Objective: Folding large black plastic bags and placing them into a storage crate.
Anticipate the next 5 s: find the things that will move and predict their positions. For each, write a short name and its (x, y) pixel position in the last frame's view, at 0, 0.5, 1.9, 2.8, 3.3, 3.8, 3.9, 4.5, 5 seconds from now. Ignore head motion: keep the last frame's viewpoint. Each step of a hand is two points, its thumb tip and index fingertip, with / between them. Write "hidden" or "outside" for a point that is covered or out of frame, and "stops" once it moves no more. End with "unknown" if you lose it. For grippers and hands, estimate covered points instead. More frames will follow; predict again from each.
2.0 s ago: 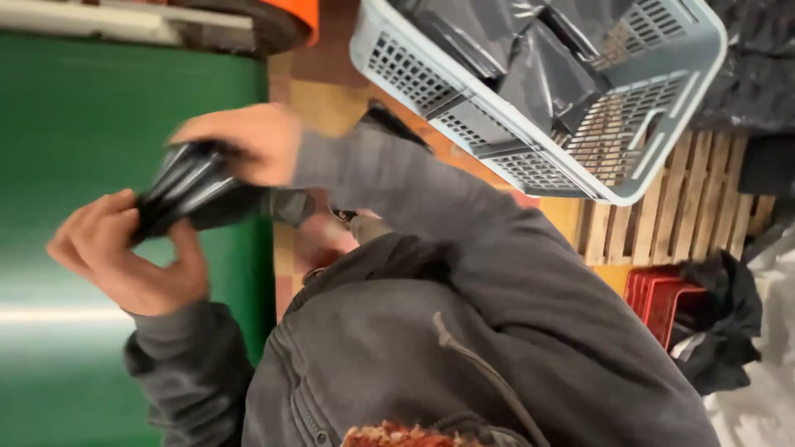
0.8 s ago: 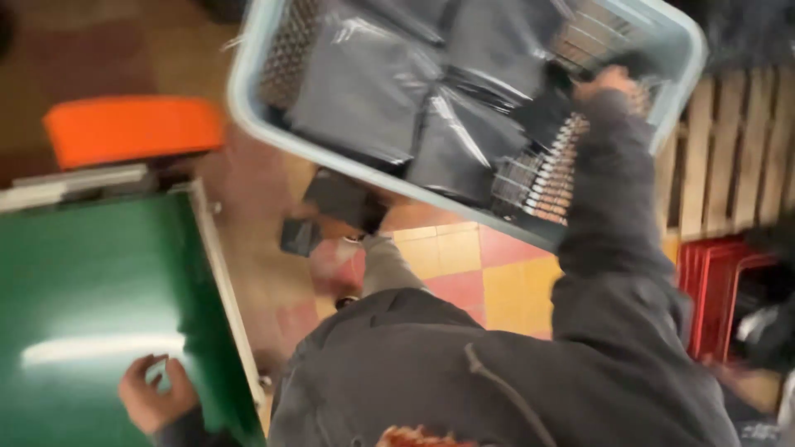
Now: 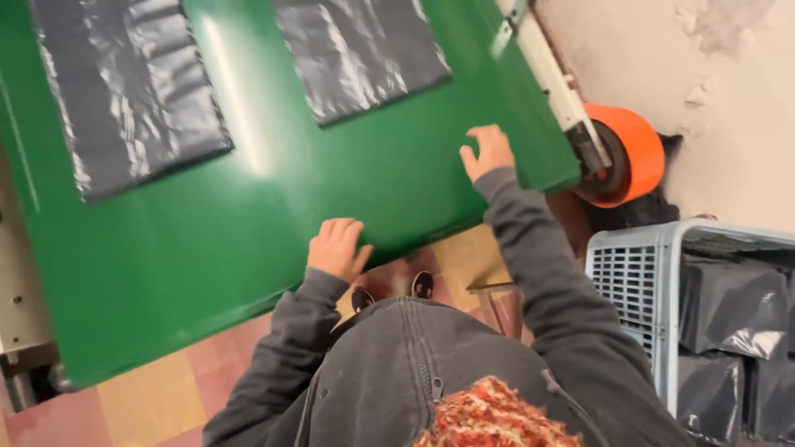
black plastic bag: (363, 47) (374, 107) (343, 125) (345, 132) (381, 150) (391, 139) stops
black plastic bag: (134, 81) (134, 81) (134, 81) (134, 81) (134, 81) (134, 81) (58, 248) (79, 236) (155, 155)
left hand: (369, 248)/(360, 224) (380, 249)/(364, 197) (250, 90)/(232, 83) (320, 189)/(307, 171) (337, 138)/(338, 159) (263, 241)/(218, 213) (234, 286)/(179, 258) (149, 351)/(138, 340) (57, 139)/(48, 140)
right hand: (463, 150)/(471, 134) (459, 149)/(494, 137) (351, 42)/(351, 13) (390, 163)/(376, 140) (403, 179)/(401, 169) (320, 227)/(310, 195) (266, 282)/(233, 246) (245, 285)/(241, 282) (156, 67)/(162, 60)

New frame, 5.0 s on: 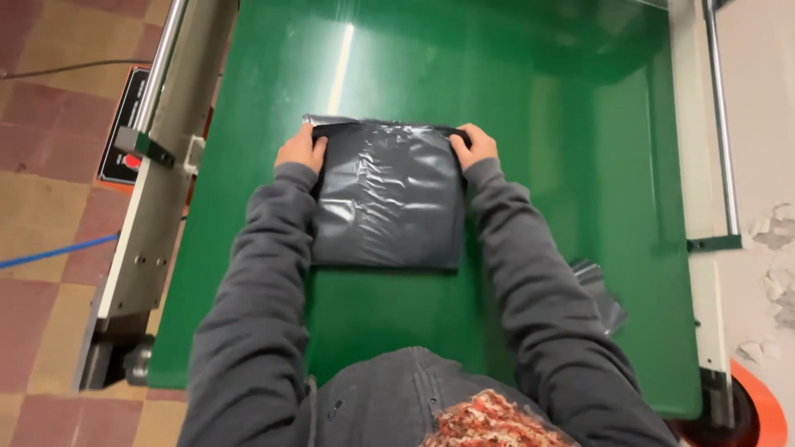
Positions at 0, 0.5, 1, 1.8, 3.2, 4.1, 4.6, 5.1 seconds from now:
black plastic bag: (599, 296) (599, 296) (599, 296) (599, 296) (623, 364) outside outside hidden
black plastic bag: (388, 195) (380, 181) (383, 220) (382, 264) (570, 318) outside outside hidden
left hand: (326, 140)/(314, 135) (354, 131)/(345, 128) (319, 213)/(307, 186) (359, 264)/(348, 276) (607, 331)/(602, 308) outside outside outside
right hand: (451, 140)/(456, 135) (421, 128)/(431, 114) (443, 244)/(438, 235) (409, 303)/(404, 296) (635, 356)/(686, 350) outside outside outside

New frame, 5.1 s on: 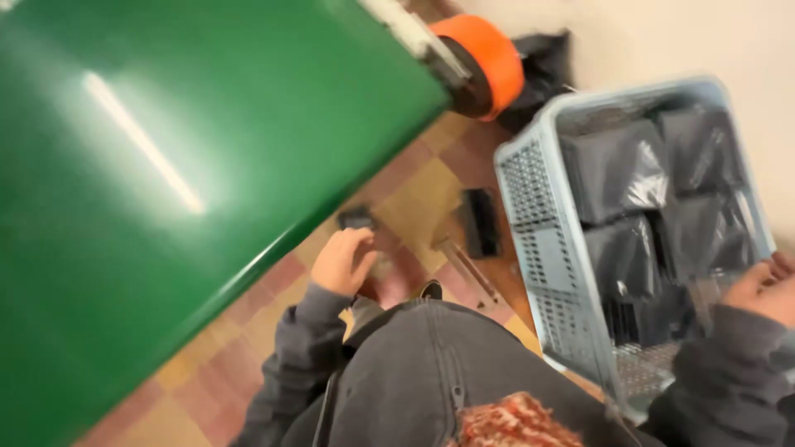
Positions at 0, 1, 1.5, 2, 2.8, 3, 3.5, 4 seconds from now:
black plastic bag: hidden (303, 74) (297, 99) (273, 160) (260, 141) (261, 149) (264, 147) (273, 151)
left hand: (371, 249)/(366, 231) (336, 231)/(322, 207) (336, 216)/(313, 203) (194, 199)/(190, 200) (183, 148)/(214, 143) (144, 183)/(206, 152) (248, 205)/(236, 190) (280, 214)/(276, 215)
right hand: (761, 278)/(771, 263) (378, 73)/(406, 48) (381, 95)/(389, 77) (320, 113)/(310, 93) (239, 65)/(233, 54) (274, 98)/(260, 95) (321, 140)/(308, 131) (296, 205)/(263, 178)

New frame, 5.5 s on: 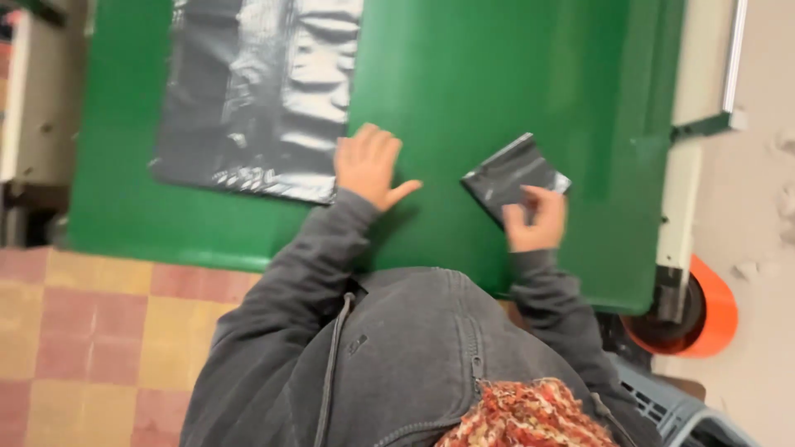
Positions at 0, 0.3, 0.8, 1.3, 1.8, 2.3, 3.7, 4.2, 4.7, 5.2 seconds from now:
black plastic bag: (515, 180) (515, 180) (515, 180) (515, 180) (515, 180) (515, 180) (570, 189) (555, 254) outside outside
black plastic bag: (261, 87) (263, 54) (313, 94) (365, 94) (353, 72) (352, 111) (581, 187) (568, 257) outside outside
left hand: (417, 187)/(395, 142) (309, 206)/(289, 158) (260, 211)/(258, 198) (308, 16)/(295, 9) (328, 51)/(344, 72) (300, 142)/(268, 90) (553, 158)/(535, 148) (557, 245)/(566, 237) (624, 411)/(636, 404) (533, 330)/(540, 329)
right hand: (511, 206)/(527, 189) (323, 207)/(318, 157) (397, 204)/(396, 197) (442, 25)/(445, 28) (410, 42)/(419, 27) (413, 156)/(406, 143) (589, 189)/(627, 187) (561, 249)/(597, 208) outside outside

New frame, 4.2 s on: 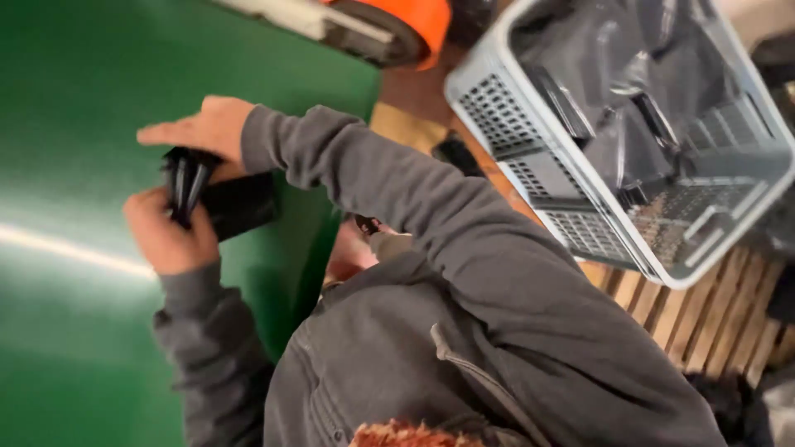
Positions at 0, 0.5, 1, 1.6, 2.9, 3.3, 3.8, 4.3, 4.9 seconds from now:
black plastic bag: (214, 192) (729, 163) (719, 204) hidden hidden hidden hidden hidden hidden
black plastic bag: (205, 192) (728, 162) (722, 200) hidden hidden hidden hidden hidden hidden
black plastic bag: hidden hidden hidden hidden (86, 147) (114, 136) (125, 136) (151, 144) (176, 122)
left hand: (189, 203)/(171, 199) (389, 191)/(378, 180) (326, 213)/(325, 206) (276, 242)/(258, 243) (216, 259)/(204, 258) (42, 222)/(35, 227) outside (81, 238)/(106, 190) (212, 185)/(216, 174)
right hand: (213, 176)/(139, 131) (763, 176)/(789, 171) (745, 206)/(761, 197) outside (217, 52)/(176, 14) outside/(88, 18) (61, 52)/(14, 13) (177, 84)/(154, 90) (248, 169)/(224, 175)

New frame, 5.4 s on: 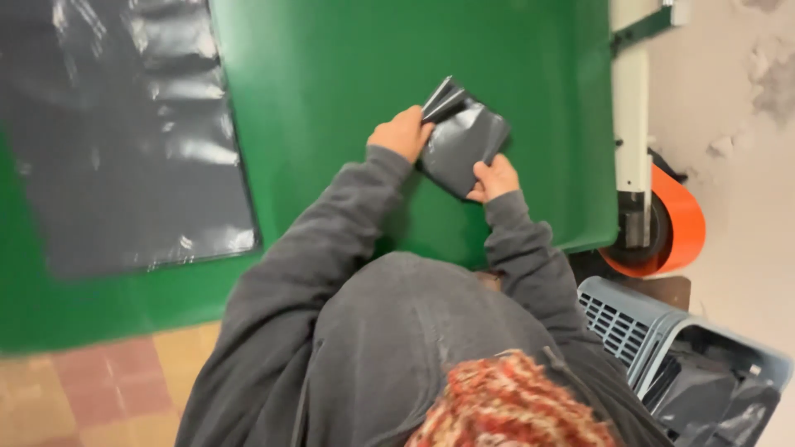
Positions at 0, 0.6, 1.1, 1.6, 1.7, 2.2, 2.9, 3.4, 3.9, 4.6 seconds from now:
black plastic bag: (462, 139) (441, 122) stops
black plastic bag: (130, 130) (98, 124) (107, 129) (179, 106) (193, 90) (180, 86) (189, 124) (256, 135) (361, 112) (436, 112)
left hand: (433, 124)/(418, 118) (212, 246)/(162, 199) (172, 254)/(154, 238) (33, 64)/(20, 54) (46, 28)/(28, 17) (140, 74)/(123, 55) (143, 187)/(131, 169) (197, 114)/(199, 127) (313, 107)/(300, 96) (425, 95)/(412, 66)
right hand: (477, 164)/(477, 162) (254, 204)/(242, 158) (224, 225)/(200, 215) (256, 52)/(258, 41) (227, 5)/outside (206, 4)/outside (228, 177)/(190, 140) (284, 161)/(277, 153) (378, 123)/(405, 111) (455, 126)/(506, 84)

